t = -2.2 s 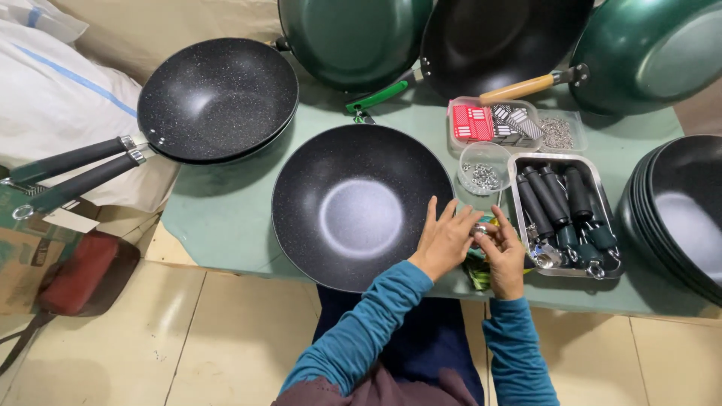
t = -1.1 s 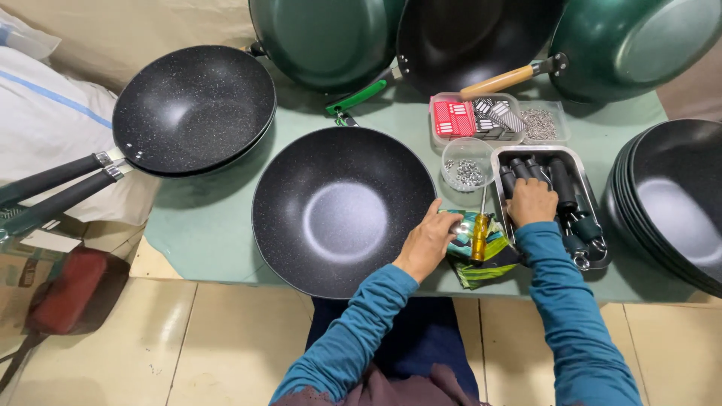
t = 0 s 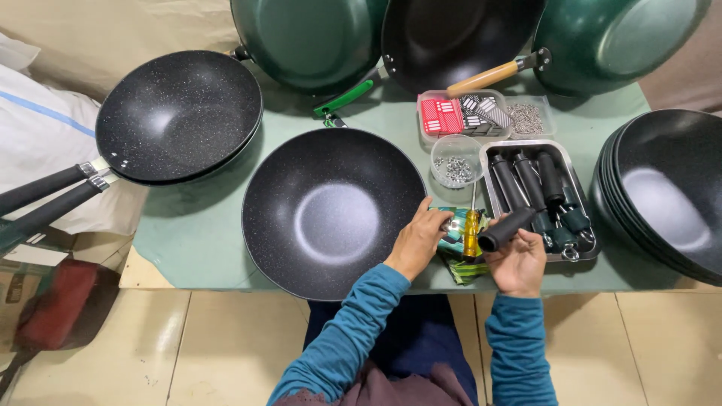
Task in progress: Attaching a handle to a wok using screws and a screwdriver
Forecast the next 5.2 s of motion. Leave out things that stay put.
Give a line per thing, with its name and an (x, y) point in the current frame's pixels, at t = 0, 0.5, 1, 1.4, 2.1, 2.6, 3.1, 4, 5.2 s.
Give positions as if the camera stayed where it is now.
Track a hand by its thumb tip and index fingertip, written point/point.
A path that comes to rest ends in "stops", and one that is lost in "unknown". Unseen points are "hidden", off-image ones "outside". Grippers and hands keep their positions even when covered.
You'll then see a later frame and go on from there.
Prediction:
black handle grip: (507, 228) (502, 243) (495, 229) (487, 228) (484, 230) (484, 230) (486, 234) (484, 233) (474, 231)
right hand: (523, 231)/(507, 216) (492, 261)/(498, 232) (497, 238)/(501, 218) (490, 236)/(493, 218) (491, 237)/(490, 223) (487, 238)/(491, 223) (486, 241)/(493, 222) (488, 243)/(491, 225) (478, 238)/(480, 220)

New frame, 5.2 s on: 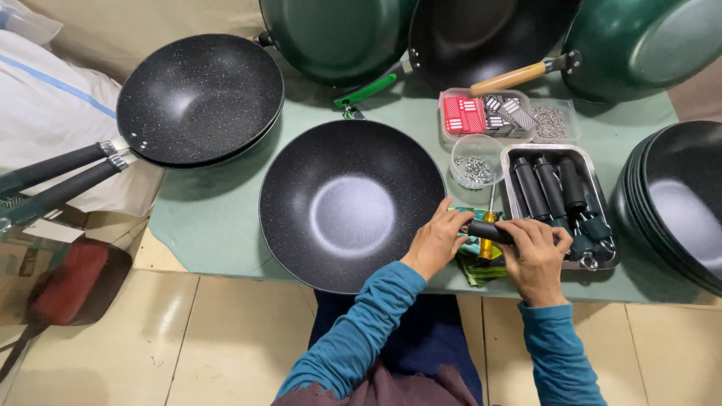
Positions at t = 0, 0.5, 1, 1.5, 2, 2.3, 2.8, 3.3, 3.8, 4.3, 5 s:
black handle grip: (494, 232) (494, 230) (511, 234) stops
green end cap with eye bolt: (596, 229) (596, 229) (596, 229) (596, 229) (596, 229) (597, 227) (596, 243) (659, 294) (628, 273) (575, 241) (574, 238)
left hand: (467, 240)/(474, 215) (476, 240)/(482, 215) (473, 238)/(477, 216) (495, 244)/(502, 213) (493, 239)/(503, 221) stops
right hand: (496, 240)/(500, 221) (493, 236)/(495, 222) (534, 250)/(550, 224) (536, 247)/(551, 223) (596, 250)/(599, 242) (571, 242)/(585, 234) (590, 253)/(608, 238) (668, 309)/(683, 293) (644, 284)/(652, 269) (588, 249)/(591, 232) (587, 245)/(586, 229)

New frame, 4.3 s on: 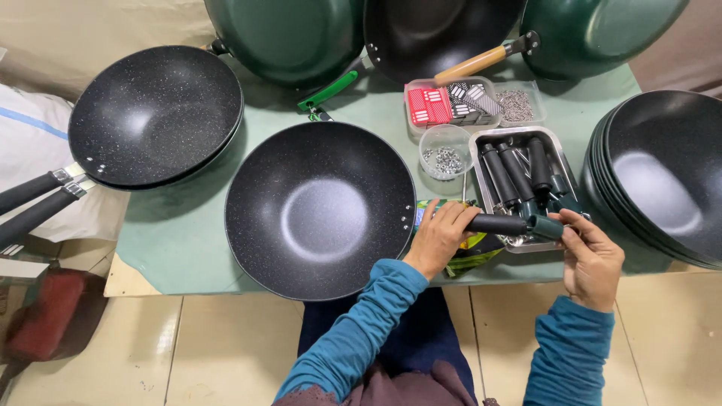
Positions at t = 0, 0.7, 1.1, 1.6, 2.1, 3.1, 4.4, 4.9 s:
black handle grip: (489, 224) (489, 222) (487, 223) (489, 224) (485, 220) (482, 220) (472, 217) (473, 218)
green end cap with eye bolt: (546, 227) (544, 225) (542, 229) (540, 229) (543, 224) (533, 223) stops
left hand: (470, 232)/(475, 211) (469, 232)/(475, 210) (470, 232)/(475, 210) (469, 232)/(474, 210) (467, 228)/(470, 207) (463, 228)/(469, 208) (428, 211)/(435, 205) (428, 211)/(428, 205)
right hand: (563, 231)/(565, 214) (562, 228)/(560, 212) (560, 225)/(570, 216) (566, 219)/(570, 216) (570, 217)/(570, 218) (560, 214)/(560, 214) stops

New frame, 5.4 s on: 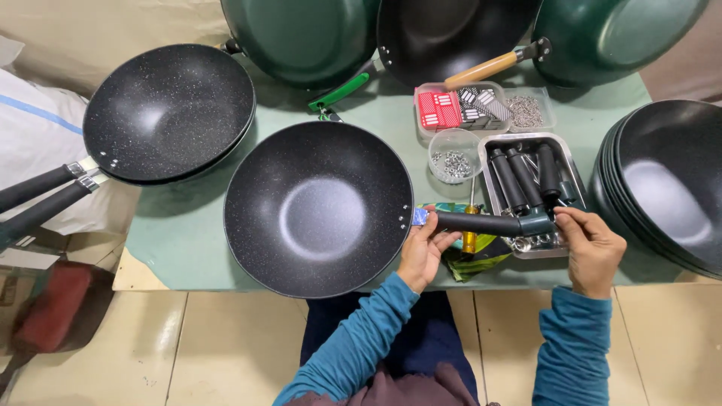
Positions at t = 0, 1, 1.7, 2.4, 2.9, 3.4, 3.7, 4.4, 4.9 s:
right hand: (562, 217)/(561, 211) (566, 217)/(568, 214) (558, 240)/(560, 213) (551, 224)/(552, 223) (554, 238)/(547, 238) (548, 223)/(550, 224) (552, 241)/(553, 208) (550, 223)/(550, 218) (549, 237)/(539, 217)

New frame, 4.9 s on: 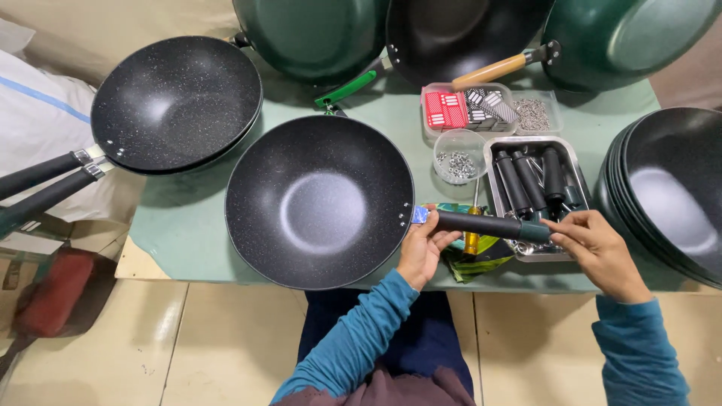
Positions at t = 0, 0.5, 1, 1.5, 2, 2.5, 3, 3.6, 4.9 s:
green end cap with eye bolt: (535, 232) (526, 238) (528, 237) (527, 236) (529, 238) (529, 241) (527, 238) (525, 240) (521, 236)
left hand: (435, 213)/(434, 208) (432, 212)/(433, 208) (431, 211)/(432, 205) (431, 212)/(431, 207) (430, 212)/(431, 206) (431, 214)/(431, 208) (428, 212)/(431, 206) (417, 211)/(430, 203) (415, 208)/(425, 198)
right hand: (555, 240)/(546, 219) (543, 242)/(539, 231) (556, 250)/(544, 224) (536, 246)/(540, 234) (547, 240)/(542, 215) (547, 234)/(541, 229) (548, 255)/(543, 223) (546, 247)/(535, 230) (538, 233)/(532, 232)

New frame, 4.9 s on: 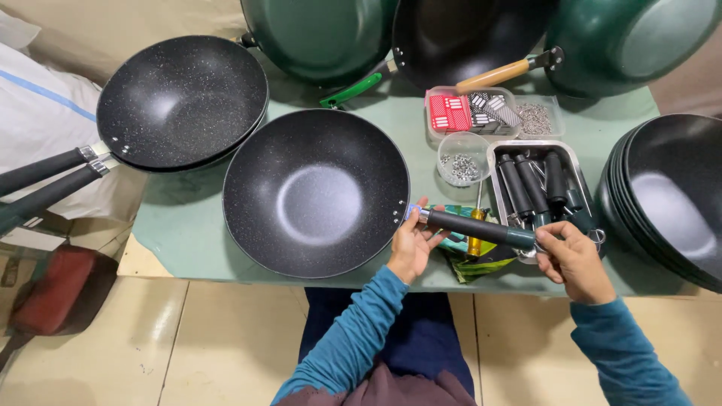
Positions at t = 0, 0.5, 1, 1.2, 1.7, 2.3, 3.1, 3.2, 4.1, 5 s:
right hand: (538, 236)/(531, 236) (539, 258)/(536, 232) (538, 238)/(539, 256) (539, 237)/(535, 231) (537, 254)/(534, 226) (539, 233)/(536, 233) (540, 251)/(534, 239) (540, 249)/(535, 243) (537, 249)/(535, 246) (531, 259)/(534, 246)

